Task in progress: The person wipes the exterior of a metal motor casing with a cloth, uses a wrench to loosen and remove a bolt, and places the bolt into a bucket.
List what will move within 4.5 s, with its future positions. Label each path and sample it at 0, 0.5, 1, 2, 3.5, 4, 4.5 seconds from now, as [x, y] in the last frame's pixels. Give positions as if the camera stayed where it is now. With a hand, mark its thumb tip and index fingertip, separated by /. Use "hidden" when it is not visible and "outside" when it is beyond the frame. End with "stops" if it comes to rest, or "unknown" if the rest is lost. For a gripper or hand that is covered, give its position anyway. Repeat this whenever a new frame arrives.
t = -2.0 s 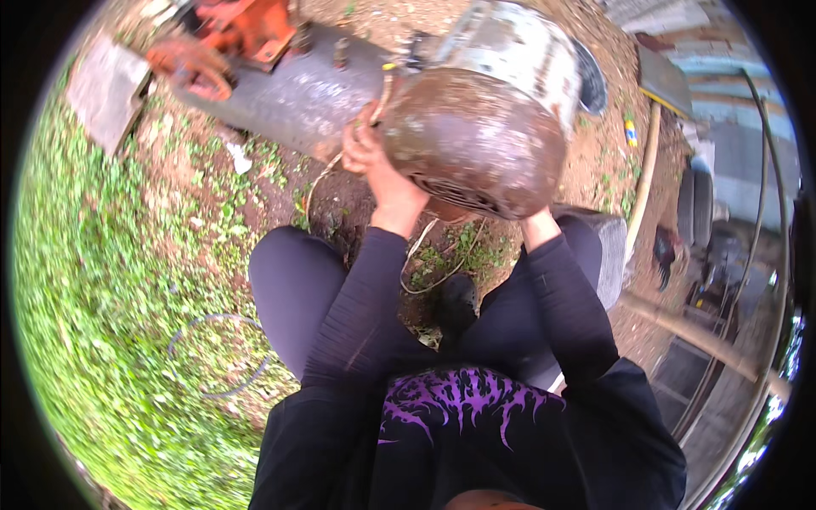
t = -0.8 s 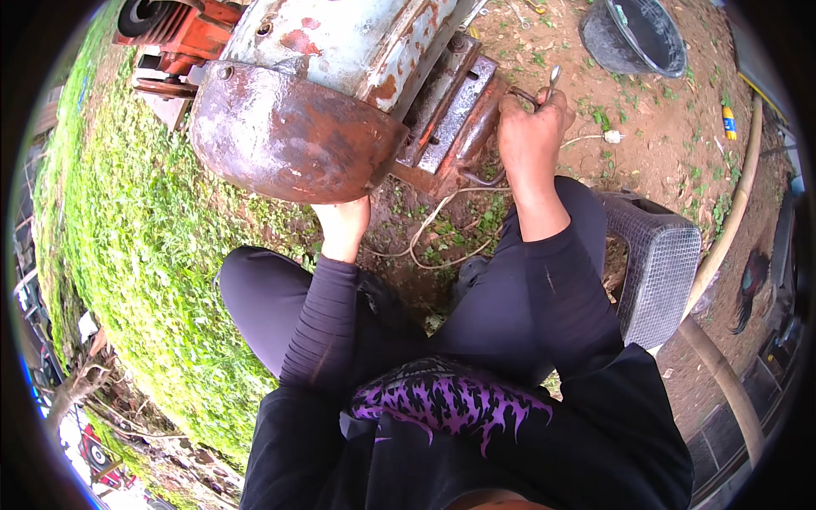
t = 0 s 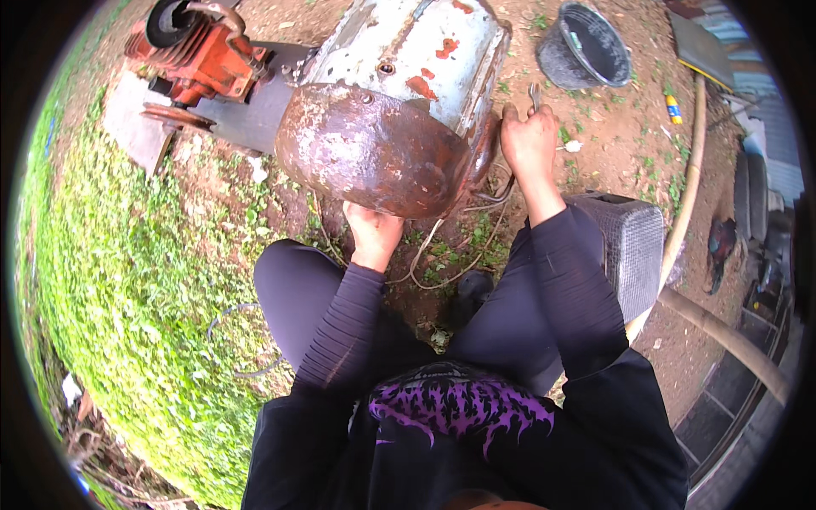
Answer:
pale blue electric motor with rusty end cover: [395, 99] [369, 115] [388, 130] [383, 119] [394, 132] [392, 133] [384, 132]
silver wrench: [534, 101] [520, 33] hidden hidden hidden hidden hidden
left hand: [400, 188]/[392, 174] [397, 211]/[376, 188] [283, 264]/[265, 245] [263, 244]/[258, 211] [287, 285]/[287, 227] [378, 242]/[373, 201] [390, 232]/[381, 193]
right hand: [513, 105]/[529, 114] [496, 36]/[492, 50] [480, 6]/[464, 2] outside outside stops

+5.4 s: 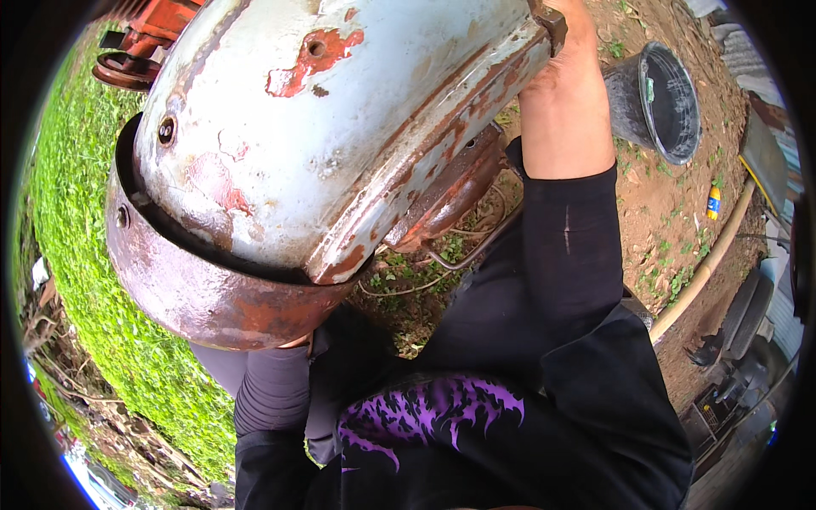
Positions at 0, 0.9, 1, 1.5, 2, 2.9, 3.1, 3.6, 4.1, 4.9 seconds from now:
pale blue electric motor with rusty end cover: [293, 150] [280, 154] [281, 153] [271, 151] [279, 154] [282, 150] [284, 146] [288, 140] [288, 138] [285, 143]
left hand: [303, 268]/[309, 211] [325, 261]/[330, 207] [306, 257]/[325, 207] [294, 241]/[314, 200] [317, 251]/[335, 216] [312, 237]/[326, 209] stops

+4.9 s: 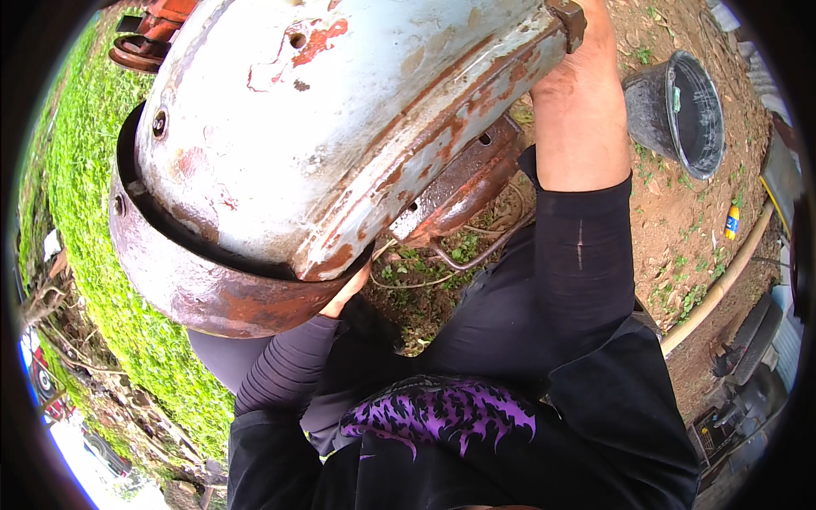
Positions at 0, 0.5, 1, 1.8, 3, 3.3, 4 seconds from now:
pale blue electric motor with rusty end cover: [300, 130] [312, 131] [319, 124] [322, 111] [315, 119] [320, 102] [327, 109]
left hand: [328, 228]/[344, 202] [337, 231]/[359, 194] [333, 224]/[349, 200] [358, 232]/[375, 197] [196, 239]/[209, 199] [180, 230]/[190, 188] [185, 230]/[189, 187]

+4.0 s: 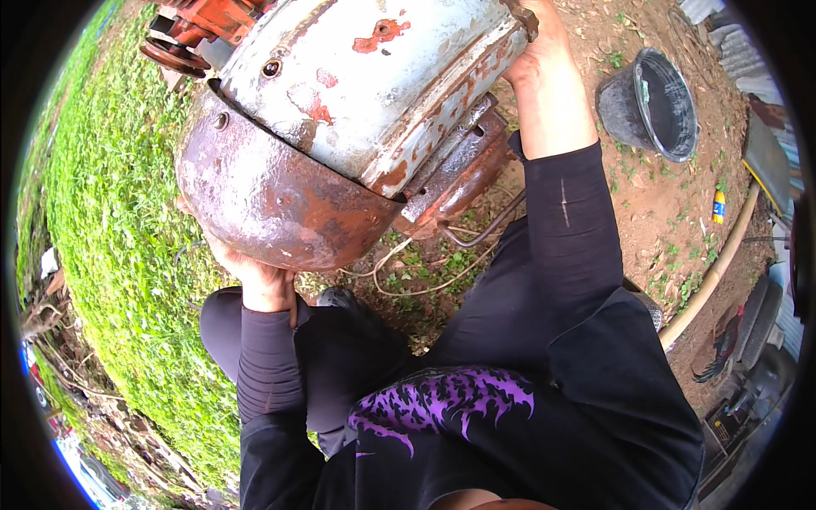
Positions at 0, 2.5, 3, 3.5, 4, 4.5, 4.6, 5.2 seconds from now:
pale blue electric motor with rusty end cover: [351, 105] [318, 130] [313, 124] [309, 128] [307, 130] [315, 124] [311, 124] [318, 122]
left hand: [207, 218]/[209, 183] [351, 233]/[365, 201] [351, 229]/[369, 195] [345, 235]/[367, 206] [343, 239]/[366, 209] [352, 235]/[375, 196] [351, 234]/[372, 195] [343, 222]/[364, 195]

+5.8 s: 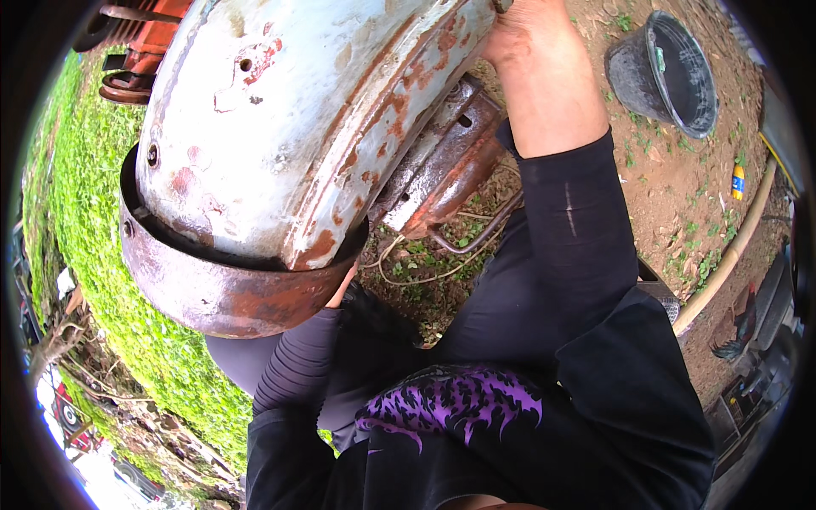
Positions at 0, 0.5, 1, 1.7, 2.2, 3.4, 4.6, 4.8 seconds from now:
pale blue electric motor with rusty end cover: [274, 140] [269, 144] [272, 139] [274, 137] [286, 133] stops
left hand: [321, 223]/[335, 198] [324, 217]/[339, 192] [330, 218]/[343, 194] [333, 213]/[346, 191] [337, 214]/[349, 191] [364, 227]/[366, 197] [355, 224]/[370, 194] [335, 210]/[351, 184]
right hand: outside outside outside outside outside [431, 185]/[481, 73] [411, 181]/[451, 75] [411, 183]/[451, 53]

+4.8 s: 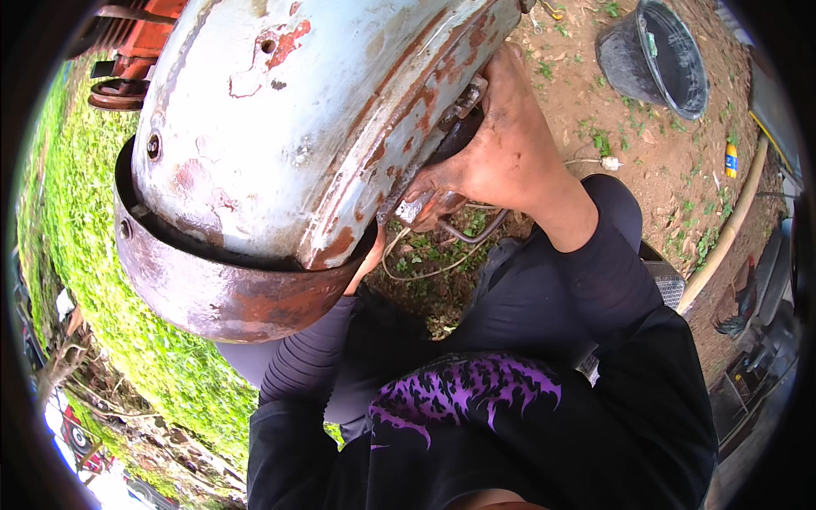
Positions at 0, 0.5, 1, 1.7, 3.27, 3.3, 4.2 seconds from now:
pale blue electric motor with rusty end cover: [287, 133] [287, 125] [280, 130] [274, 126] [306, 135] [311, 128] [291, 105]
left hand: [336, 209]/[350, 183] [357, 215]/[378, 185] [357, 218]/[379, 184] [370, 239]/[347, 196] [353, 212]/[347, 206] [350, 212]/[344, 206] [358, 203]/[349, 189]
right hand: [417, 175]/[453, 44] [420, 175]/[448, 49] [421, 175]/[460, 72] [429, 168]/[471, 58] outside outside [402, 192]/[395, 172]

